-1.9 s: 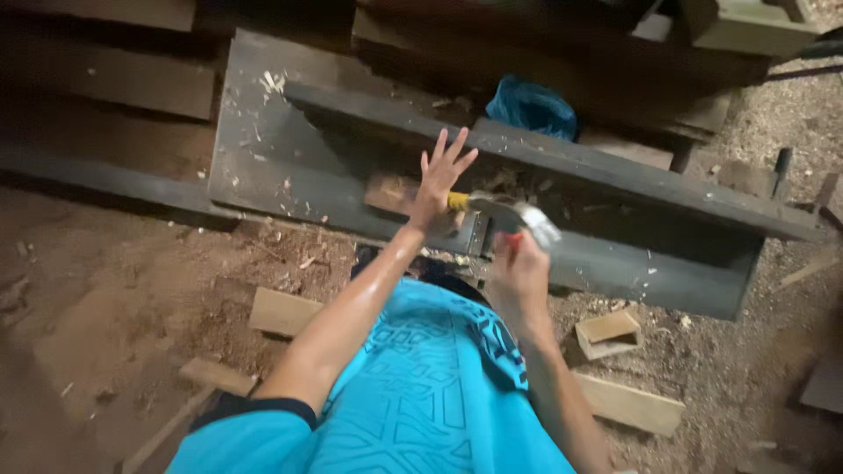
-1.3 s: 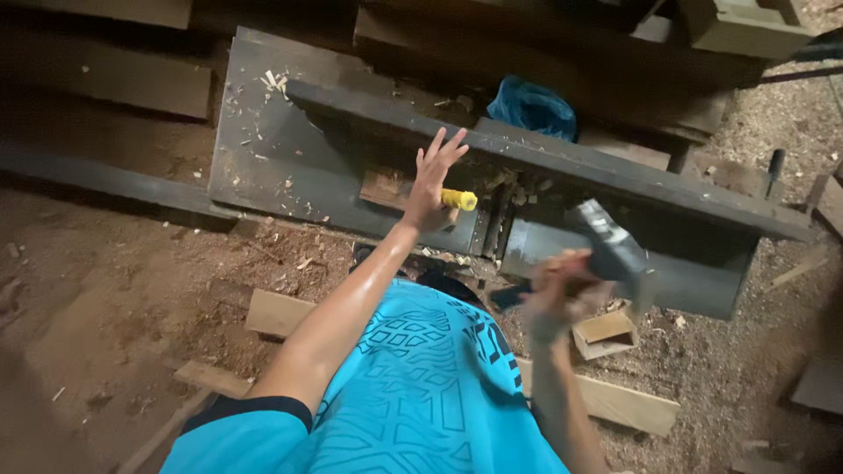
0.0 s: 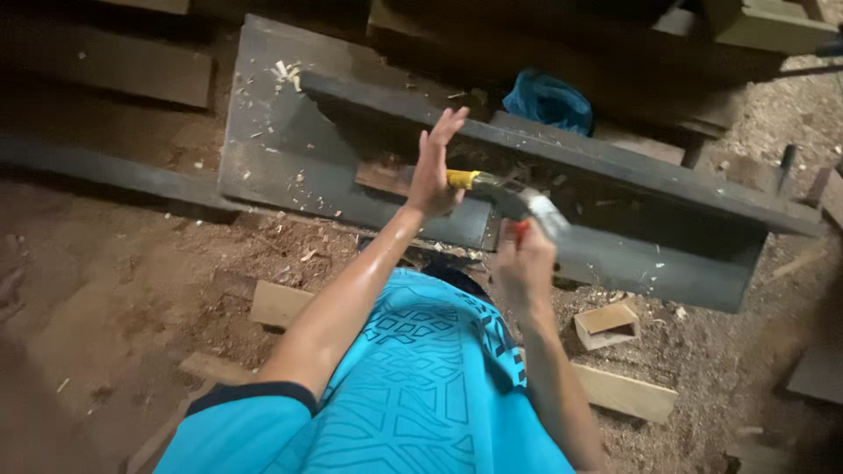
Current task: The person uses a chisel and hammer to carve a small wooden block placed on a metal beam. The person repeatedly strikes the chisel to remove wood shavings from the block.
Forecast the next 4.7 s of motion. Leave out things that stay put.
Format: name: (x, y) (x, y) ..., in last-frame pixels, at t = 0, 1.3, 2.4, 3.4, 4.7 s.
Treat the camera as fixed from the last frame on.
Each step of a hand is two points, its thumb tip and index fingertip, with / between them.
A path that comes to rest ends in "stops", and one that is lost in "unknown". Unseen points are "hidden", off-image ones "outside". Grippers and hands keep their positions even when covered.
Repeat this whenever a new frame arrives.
yellow-handled chisel: (453, 178) (450, 171) (448, 179) (457, 198) (455, 181)
claw hammer with red and black grip: (524, 222) (603, 224) (601, 233) (571, 229) (548, 220)
left hand: (468, 177)/(458, 126) (463, 168)/(452, 119) (468, 186)/(450, 126) (473, 189)/(476, 146) (470, 178)/(465, 182)
right hand: (514, 224)/(513, 229) (568, 213)/(550, 221) (531, 219)/(524, 223) (555, 221)/(550, 230) (535, 223)/(529, 233)

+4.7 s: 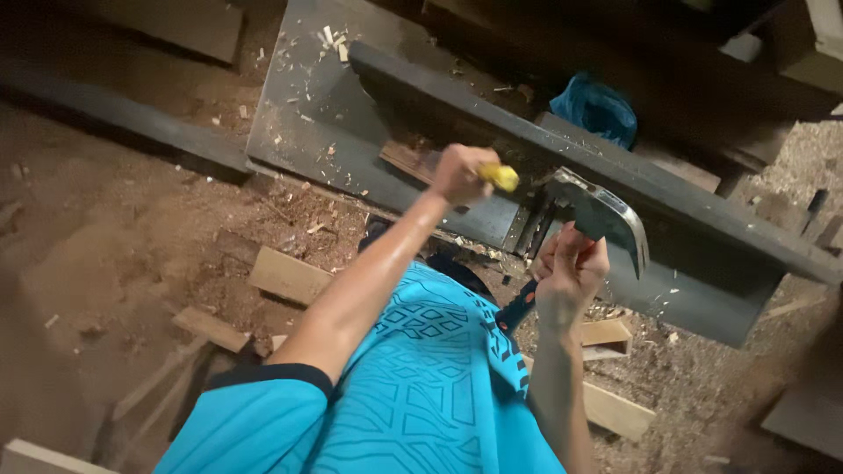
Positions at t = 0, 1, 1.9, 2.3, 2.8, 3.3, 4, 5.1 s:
yellow-handled chisel: (485, 172) (472, 190) (496, 215) (509, 215) (503, 203) (469, 180) (467, 174) (468, 182)
claw hammer with red and black grip: (586, 232) (556, 226) (554, 239) (558, 235) (555, 234) (535, 228) (544, 217) (557, 239)
left hand: (501, 172)/(494, 176) (479, 198)/(483, 187) (511, 203)/(494, 209) (516, 218)/(512, 209) (514, 197)/(504, 199) (486, 179)/(474, 184) (480, 181)/(469, 183) (486, 178)/(470, 184)
right hand: (573, 233)/(563, 242) (547, 229)/(539, 242) (541, 232)/(535, 246) (543, 233)/(539, 244) (544, 230)/(536, 241) (524, 234)/(518, 245) (532, 235)/(520, 236) (545, 228)/(530, 234)

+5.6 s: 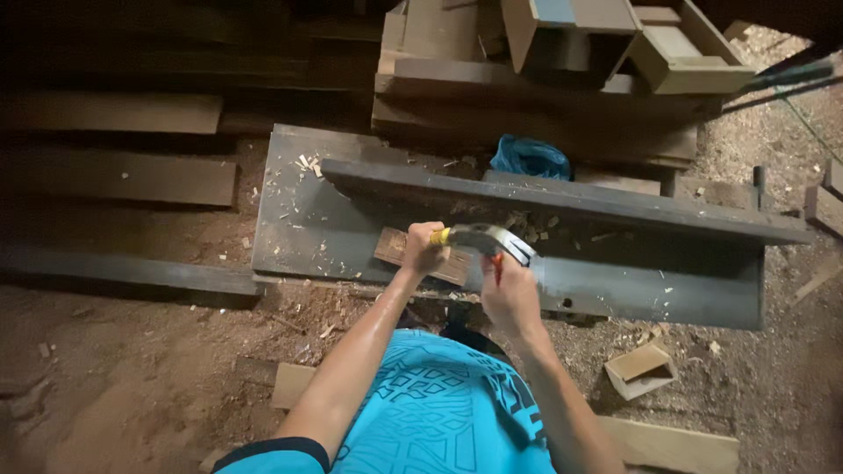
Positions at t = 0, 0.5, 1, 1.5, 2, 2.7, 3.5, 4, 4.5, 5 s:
yellow-handled chisel: (436, 237) (439, 243) (436, 241) (437, 242) (429, 235) (398, 224) (357, 231) (347, 239) (355, 231) (367, 229)
claw hammer with red and black grip: (495, 255) (527, 265) (493, 257) (512, 269) (487, 260) (500, 252) (464, 260) (425, 269) (442, 263) (444, 270)
left hand: (447, 240)/(438, 243) (450, 238)/(439, 244) (451, 243)/(440, 246) (449, 238)/(436, 245) (440, 239)/(431, 242) (417, 217)/(412, 235) (379, 221)/(375, 240) (363, 230)/(360, 247) (378, 221)/(376, 238) (391, 228)/(384, 245)
right hand: (488, 262)/(490, 275) (511, 260)/(505, 264) (487, 264)/(490, 268) (498, 262)/(495, 259) (482, 273)/(480, 277) (488, 258)/(487, 254) (464, 273)/(465, 256) (425, 278)/(427, 267) (444, 276)/(442, 270) (447, 273)/(452, 270)

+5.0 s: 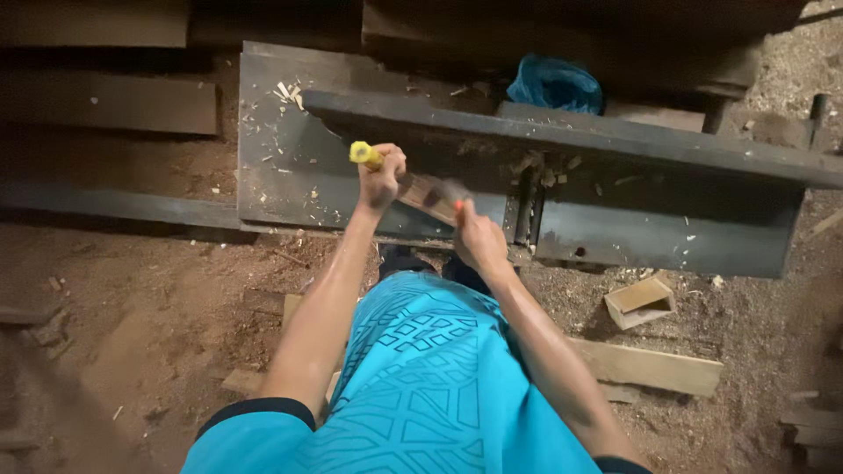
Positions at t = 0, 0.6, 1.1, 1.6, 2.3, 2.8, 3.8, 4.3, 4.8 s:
yellow-handled chisel: (373, 158) (387, 167) (381, 156) (379, 154) (395, 172) (382, 165) (357, 169) (354, 164) (355, 159)
claw hammer with red and black grip: (458, 205) (468, 197) (474, 202) (459, 206) (462, 202) (478, 198) (467, 172) stops
left hand: (400, 156)/(392, 176) (414, 155)/(409, 177) (408, 152)/(403, 168) (397, 143)/(394, 168) (422, 163)/(415, 184) (406, 170)/(404, 184) (383, 160)/(380, 179) (377, 150)/(378, 169) (381, 154)/(385, 171)
right hand: (462, 210)/(468, 206) (464, 207)/(470, 200) (471, 204)/(471, 196) (461, 213)/(464, 204) (463, 214)/(467, 202) (475, 211)/(476, 205) (465, 204)/(467, 166) stops

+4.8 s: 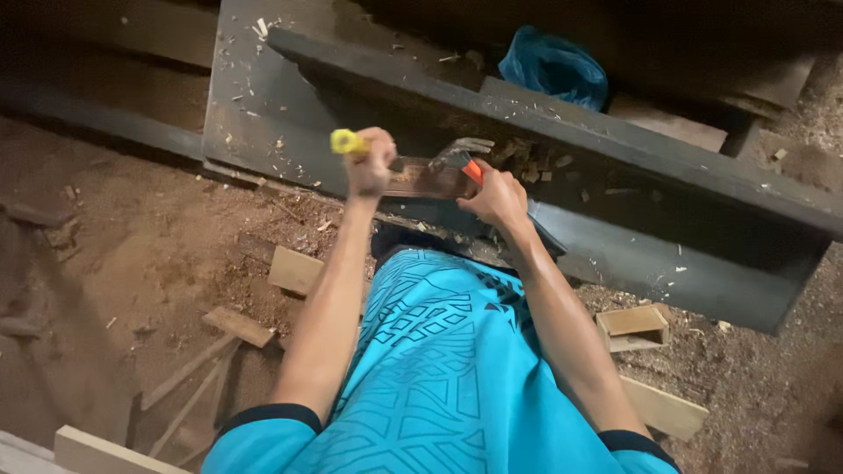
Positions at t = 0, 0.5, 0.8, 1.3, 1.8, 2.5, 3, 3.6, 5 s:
yellow-handled chisel: (356, 146) (375, 156) (378, 153) (420, 165) (442, 164) (455, 165) (449, 159) (464, 167) (468, 165)
claw hammer with red and black grip: (473, 171) (473, 175) (476, 177) (485, 173) (511, 189) (532, 210) (556, 206) (558, 216) (603, 206)
left hand: (384, 144)/(386, 163) (400, 153)/(397, 172) (403, 143)/(401, 166) (437, 152)/(427, 167) (457, 162)/(443, 167) (467, 162)/(453, 168) (462, 158)/(452, 166) (470, 168)/(460, 169) (473, 163)/(457, 166)
right hand: (461, 207)/(474, 161) (460, 206)/(477, 161) (464, 208)/(479, 162) (468, 178)/(482, 156) (508, 203)/(509, 190) (526, 231)/(523, 213) (540, 216)/(543, 208) (538, 219)/(539, 213) (573, 188)/(558, 197)

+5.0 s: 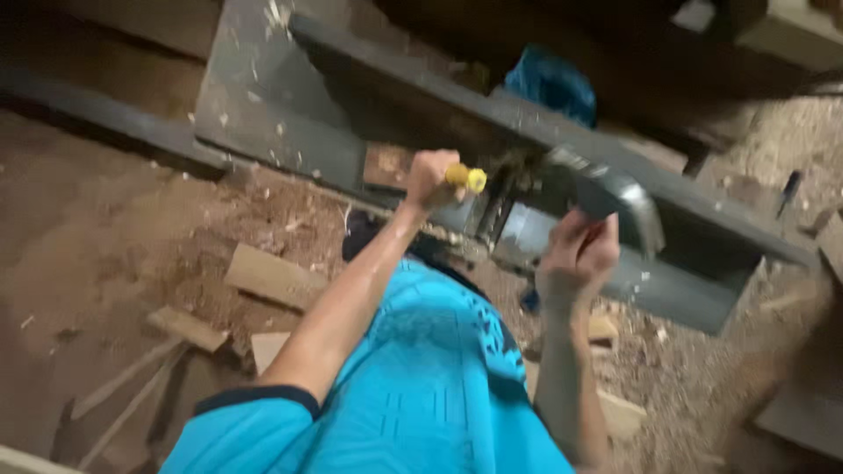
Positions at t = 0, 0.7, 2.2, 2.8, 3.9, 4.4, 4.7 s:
claw hammer with red and black grip: (593, 219) (581, 217) (574, 213) (520, 218) (566, 240) (527, 216) (527, 224)
right hand: (568, 201)/(552, 209) (554, 204)/(540, 208) (555, 208)/(541, 222) (515, 220)/(513, 220) (521, 227)/(526, 221) (519, 225)/(518, 229) (520, 236)/(537, 217)

